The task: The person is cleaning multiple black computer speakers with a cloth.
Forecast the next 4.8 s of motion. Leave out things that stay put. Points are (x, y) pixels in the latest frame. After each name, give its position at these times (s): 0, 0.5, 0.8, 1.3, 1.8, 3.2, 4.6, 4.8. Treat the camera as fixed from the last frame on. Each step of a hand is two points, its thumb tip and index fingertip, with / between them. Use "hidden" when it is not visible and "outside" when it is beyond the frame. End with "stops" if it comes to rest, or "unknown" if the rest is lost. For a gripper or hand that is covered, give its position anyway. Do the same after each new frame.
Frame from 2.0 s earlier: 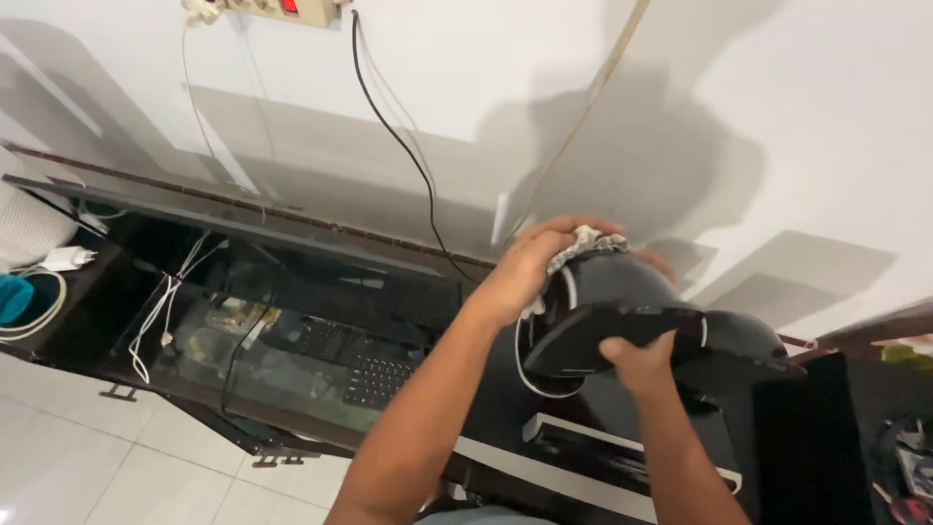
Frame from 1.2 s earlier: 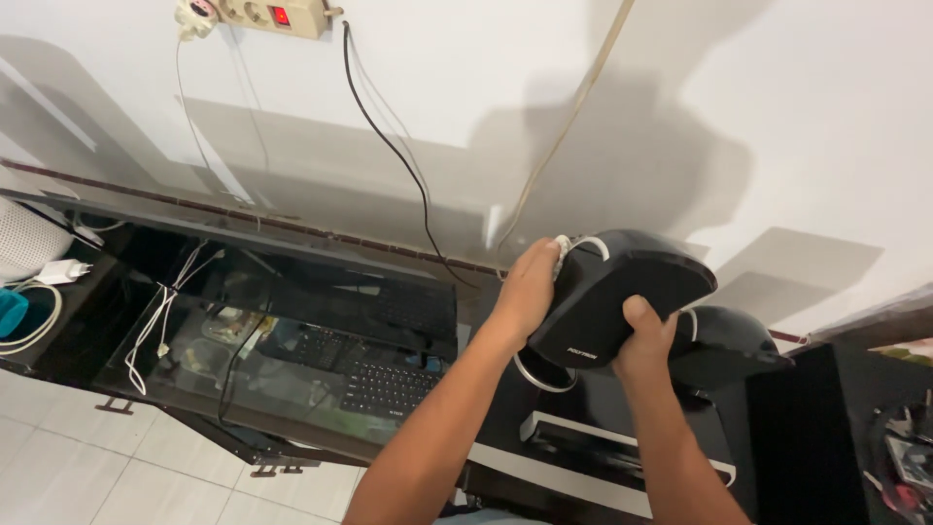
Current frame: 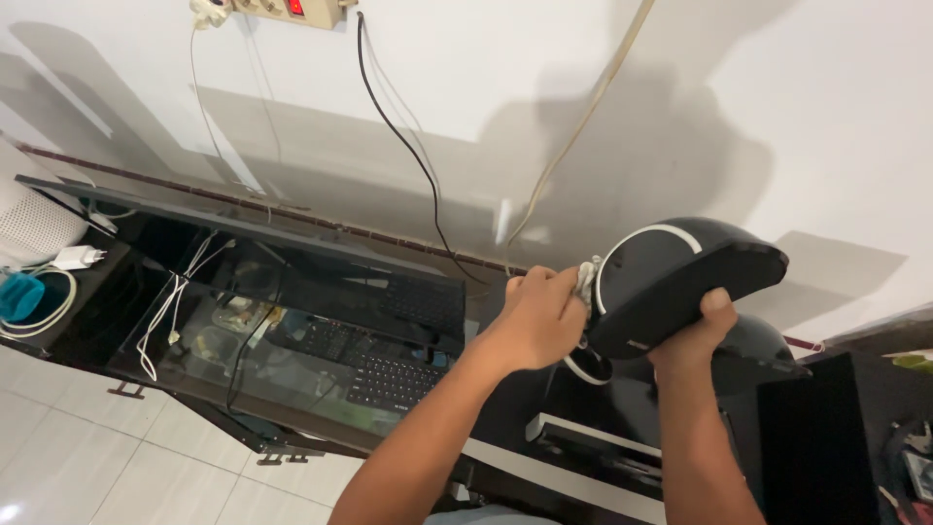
black computer speaker with round stand: (678, 286) (671, 297) (662, 296) (619, 321) (638, 309) (606, 327) (627, 320) (607, 331)
gray and white patterned cloth: (586, 281) (579, 295) (579, 287) (582, 251) (558, 326) (605, 247) (595, 254) (632, 255)
left hand: (576, 300)/(583, 294) (573, 284)/(567, 286) (573, 259)/(579, 268) (578, 217)/(598, 221) (571, 254)/(591, 267) (590, 232)/(611, 216) (571, 258)/(589, 245) (601, 258)/(625, 249)
right hand: (718, 296)/(683, 251) (715, 305)/(678, 263) (700, 302)/(668, 256) (657, 327)/(653, 289) (660, 321)/(665, 283) (605, 336)/(637, 261) (640, 325)/(642, 288) (619, 333)/(634, 290)

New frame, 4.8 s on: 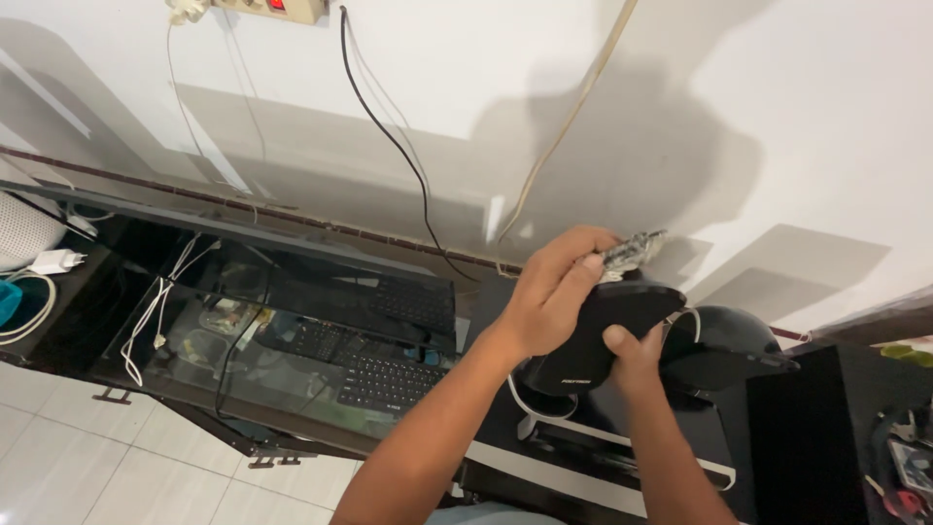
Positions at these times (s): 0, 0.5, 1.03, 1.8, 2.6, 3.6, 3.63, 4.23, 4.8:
black computer speaker with round stand: (601, 330) (639, 309) (633, 302) (611, 320) (638, 295) (603, 284) (606, 285) (632, 270) (601, 282)
gray and white patterned cloth: (624, 255) (566, 287) (550, 281) (621, 276) (573, 255) (532, 271) (532, 270) (555, 311) (553, 291)
left hand: (593, 258)/(617, 249) (554, 281)/(566, 296) (546, 296)/(555, 299) (591, 309)/(624, 266) (582, 277)/(577, 242) (518, 273)/(544, 275) (521, 275)/(544, 280) (566, 319)/(558, 312) (552, 290)/(556, 267)
right hand: (613, 331)/(627, 288) (651, 317)/(668, 281) (635, 315)/(669, 274) (607, 324)/(616, 272) (632, 300)/(645, 270) (617, 291)/(647, 240) (618, 291)/(654, 241) (622, 286)/(709, 257) (592, 300)/(649, 237)

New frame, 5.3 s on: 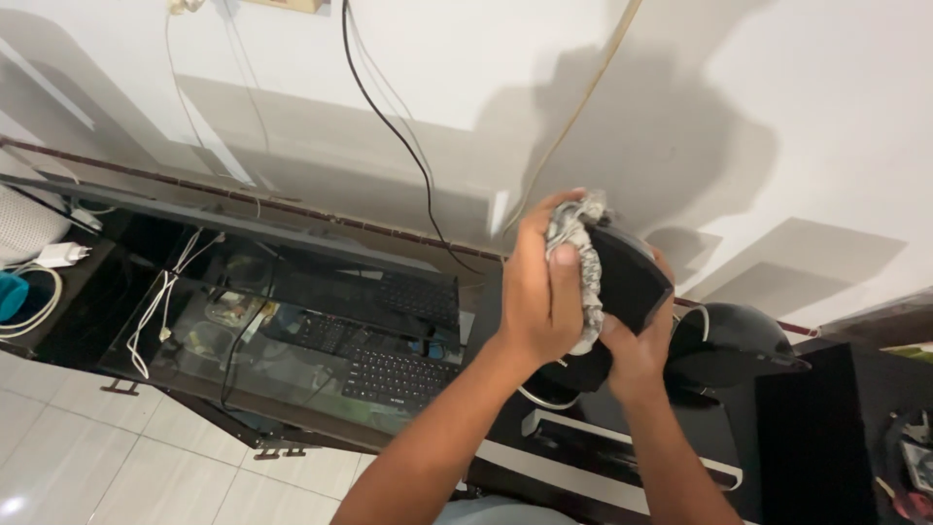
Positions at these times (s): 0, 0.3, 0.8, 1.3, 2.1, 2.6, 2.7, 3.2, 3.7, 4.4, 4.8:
black computer speaker with round stand: (612, 292) (626, 287) (598, 294) (626, 285) (607, 300) (571, 337) (577, 350) (564, 375) (566, 313) (621, 286) (581, 312)
gray and white patterned cloth: (582, 265) (565, 291) (551, 290) (588, 255) (576, 271) (559, 292) (577, 329) (607, 298) (522, 260) (560, 314) (559, 253)
left hand: (565, 244)/(569, 204) (548, 271)/(544, 246) (532, 242)/(543, 228) (572, 212)/(585, 192) (553, 248)/(548, 218) (581, 241)/(576, 256) (603, 264)/(591, 270) (616, 285)/(615, 274) (504, 225)/(532, 219) (559, 311)/(543, 289) (559, 243)/(553, 223)
right hand: (601, 314)/(645, 247) (626, 304)/(674, 244) (594, 311)/(646, 242) (613, 306)/(675, 249) (584, 308)/(639, 251) (554, 359)/(610, 269) (548, 358)/(607, 271) (553, 333)/(620, 290) (574, 335)/(642, 284) (625, 302)/(681, 259) (572, 323)/(622, 263)

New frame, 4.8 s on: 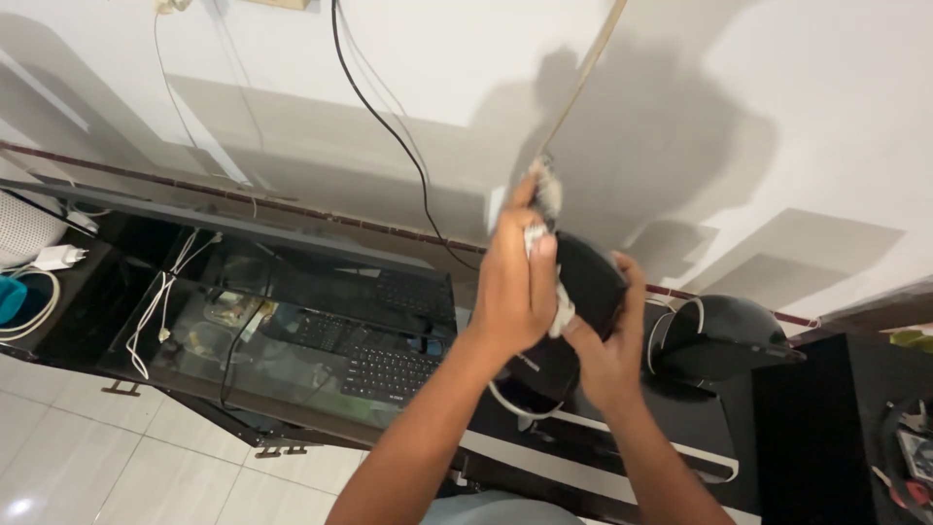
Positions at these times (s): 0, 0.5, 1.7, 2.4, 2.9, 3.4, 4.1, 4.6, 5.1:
black computer speaker with round stand: (573, 306) (631, 258) (563, 263) (534, 261) (551, 284) (535, 241) (509, 222) (466, 184) (514, 205)
gray and white patterned cloth: (547, 248) (593, 260) (538, 277) (552, 247) (545, 206) (570, 190) (589, 274) (532, 322) (518, 340)
left hand: (546, 238)/(540, 218) (586, 288)/(579, 275) (548, 290)/(560, 261) (512, 243)/(531, 235) (542, 251)/(538, 226) (519, 226)/(519, 207) (483, 214)/(491, 189) (468, 190)/(462, 158) (523, 221)/(493, 162)
right hand: (564, 318)/(613, 256) (625, 277)/(661, 231) (544, 330)/(625, 216) (564, 300)/(549, 264) (523, 193)/(526, 182) (561, 183)/(582, 162) (596, 237)/(592, 231) (515, 306)/(522, 303) (570, 295)/(625, 206)

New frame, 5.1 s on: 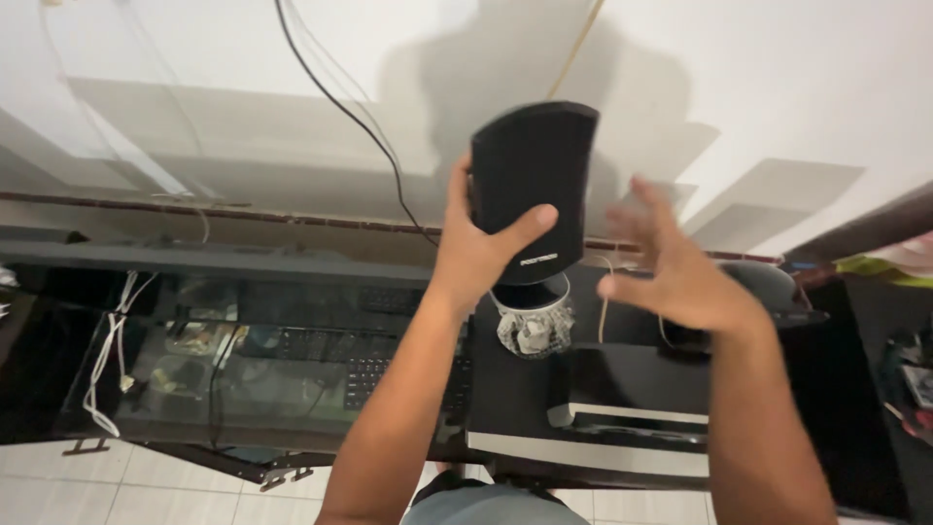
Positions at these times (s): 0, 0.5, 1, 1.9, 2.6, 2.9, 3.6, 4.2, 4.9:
black computer speaker with round stand: (532, 195) (664, 229) (659, 239) (661, 243) (673, 239) stops
gray and white patterned cloth: (534, 327) (534, 327) (561, 316) (557, 268) (526, 267) (601, 313) (578, 288) (592, 327) (571, 253)
left hand: (550, 214)/(498, 148) (649, 257)/(604, 182) (557, 346)/(557, 304) (557, 282)/(549, 250) (543, 284)/(523, 249) (597, 307)/(594, 274) (569, 285)/(576, 278) (565, 348)/(587, 331) (545, 257)/(555, 240)
right hand: (600, 283)/(640, 177) (640, 278)/(645, 222) (623, 254)/(718, 194) (625, 256)/(729, 212) (636, 248)/(745, 219) (635, 250)/(742, 219) (634, 245)/(737, 213) (636, 245)/(735, 209) (637, 244)/(743, 214)

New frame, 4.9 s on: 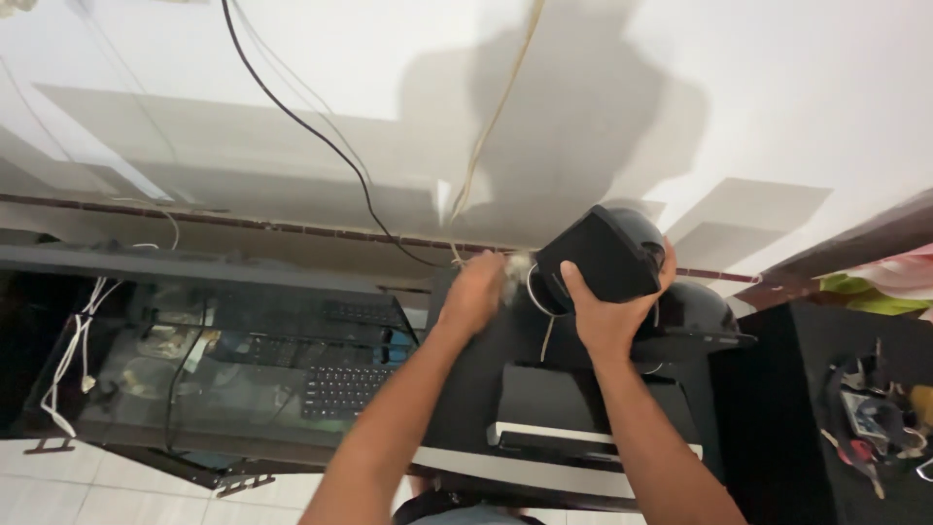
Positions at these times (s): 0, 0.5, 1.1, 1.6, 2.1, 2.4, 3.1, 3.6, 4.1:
black computer speaker with round stand: (598, 261) (593, 259) (595, 263) (591, 262) (589, 260) (588, 260) (581, 260) stops
gray and white patterned cloth: (513, 273) (511, 330) (505, 274) (466, 279) (539, 345) (489, 331) (486, 353) (468, 421) (477, 448)
left hand: (493, 276)/(503, 259) (492, 361)/(520, 333) (498, 286)/(510, 270) (460, 286)/(454, 258) (527, 336)/(539, 325) (482, 349)/(479, 318) (480, 383)/(489, 334) (451, 446)/(469, 407) (466, 449)/(471, 406)
right hand: (566, 268)/(667, 242) (562, 267)/(658, 238) (562, 271)/(659, 238) (561, 270)/(656, 241) (560, 269)/(651, 240) (559, 269)/(650, 240) (552, 270)/(645, 241) stops

